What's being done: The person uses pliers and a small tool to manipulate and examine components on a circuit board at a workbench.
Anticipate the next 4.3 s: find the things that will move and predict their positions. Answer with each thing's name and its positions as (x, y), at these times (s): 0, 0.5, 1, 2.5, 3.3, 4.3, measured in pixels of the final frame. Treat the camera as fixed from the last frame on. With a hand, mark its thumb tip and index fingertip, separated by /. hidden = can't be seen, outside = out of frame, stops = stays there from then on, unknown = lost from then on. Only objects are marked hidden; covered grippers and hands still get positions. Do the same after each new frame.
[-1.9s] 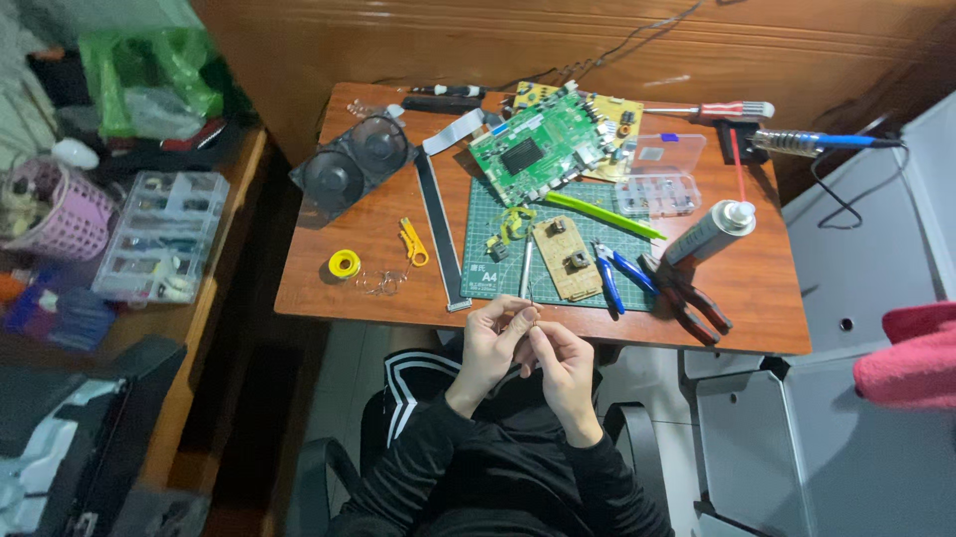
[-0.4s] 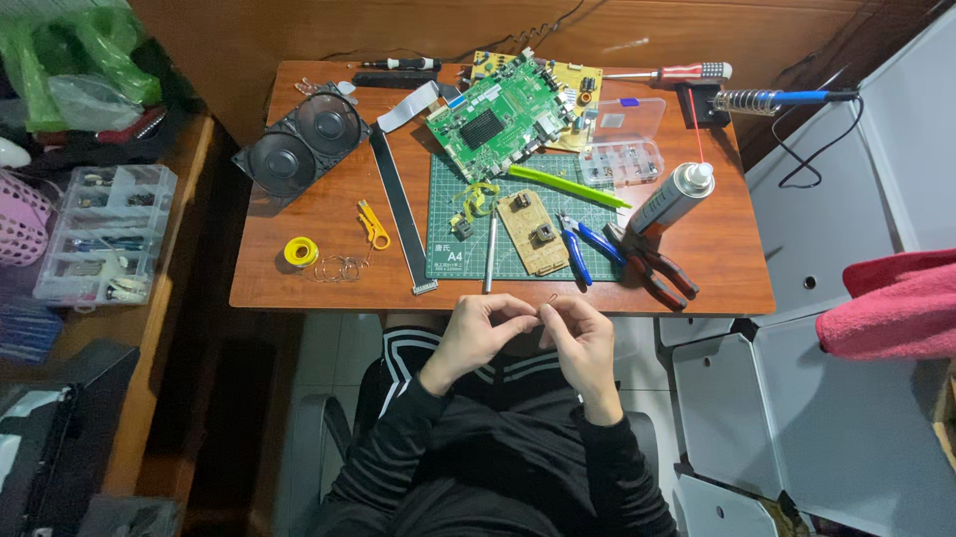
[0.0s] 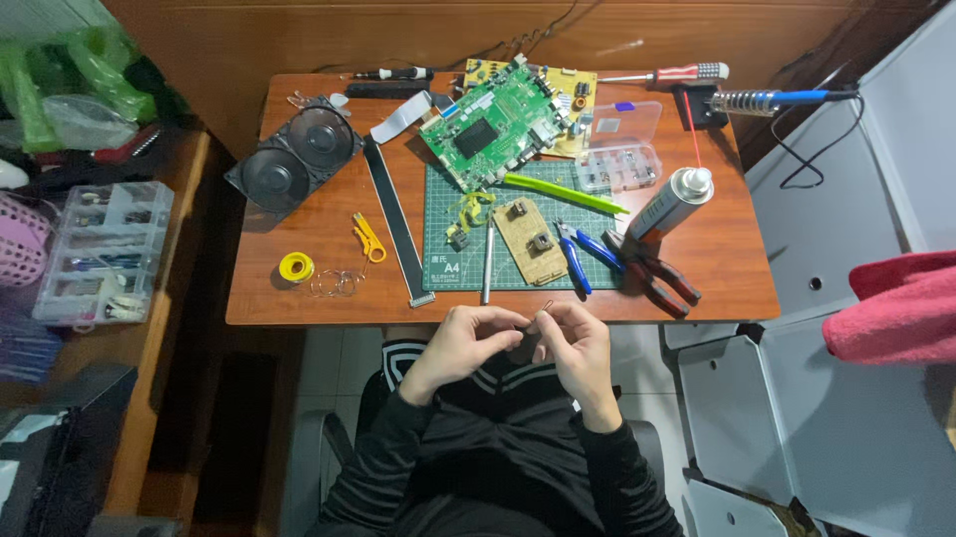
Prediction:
thin piece of wire: (530, 327) (509, 285) (500, 276) (511, 283) (510, 266) (508, 251)
left hand: (521, 338)/(531, 324) (505, 287)/(509, 290) (494, 277)/(496, 280) (501, 279)/(506, 282) (496, 263)/(499, 262) (500, 256)/(500, 251)
right hand: (541, 313)/(535, 316) (516, 280)/(514, 282) (506, 270)/(502, 273) (517, 275)/(520, 276) (526, 276)/(527, 276) (523, 248)/(526, 245)

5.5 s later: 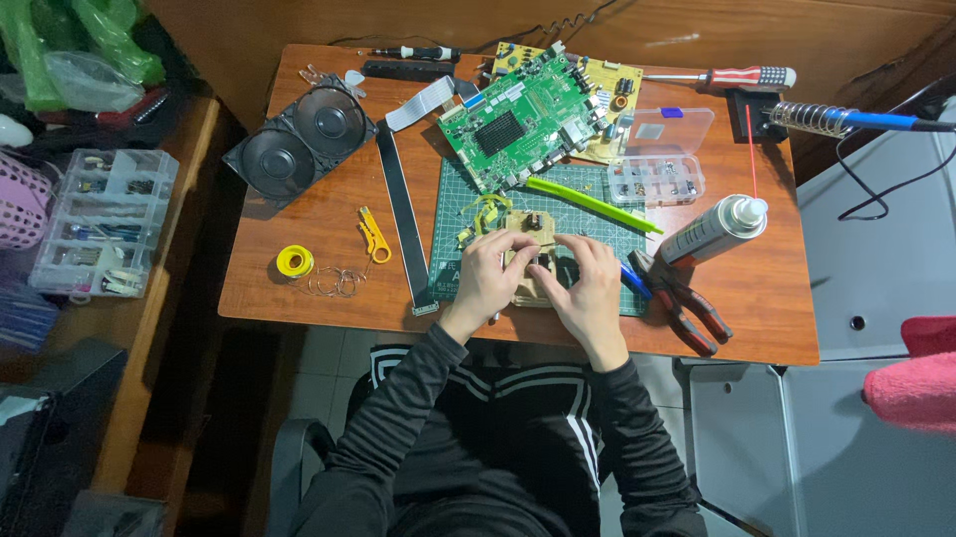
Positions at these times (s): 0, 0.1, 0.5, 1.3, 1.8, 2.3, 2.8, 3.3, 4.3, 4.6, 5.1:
thin piece of wire: (538, 251) (538, 250) (536, 251) (523, 250) hidden hidden hidden hidden (545, 247) (551, 252) (562, 260)
left hand: (536, 247)/(538, 247) (535, 246)/(536, 246) (532, 248)/(536, 250) (512, 232)/(516, 238) (535, 215)/(530, 218) (514, 215)/(513, 219) (557, 216)/(551, 219) (552, 221)/(546, 221) (507, 259)/(507, 267) (503, 252)/(492, 258) (506, 231)/(513, 250)
right hand: (532, 268)/(555, 239) (531, 270)/(555, 241) (531, 264)/(534, 258) (529, 271)/(533, 252) (531, 281)/(542, 273) (537, 284)/(544, 260) (537, 283)/(539, 274) (539, 273)/(547, 262) (560, 230)/(558, 229) (572, 235)/(569, 231) (579, 245)/(576, 243)

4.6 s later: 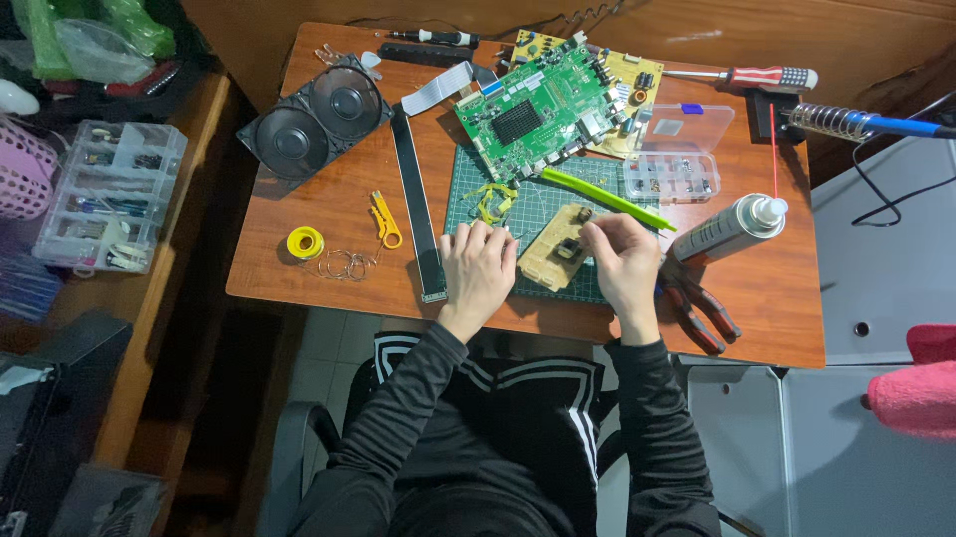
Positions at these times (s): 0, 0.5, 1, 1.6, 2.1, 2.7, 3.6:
thin piece of wire: (565, 244) (576, 253) (558, 258) (551, 261) (552, 257) hidden hidden
left hand: (516, 242)/(505, 248) (521, 221)/(526, 241) (536, 251)/(514, 242) (536, 248)/(540, 260) (545, 258)/(549, 251) (551, 258)/(556, 256) (538, 257)/(554, 252)
right hand: (587, 228)/(584, 224) (593, 239)/(591, 236) (579, 250)/(578, 245) (561, 260)/(562, 254) (555, 265)/(576, 258) (555, 263)/(557, 254) (556, 260)/(561, 245)

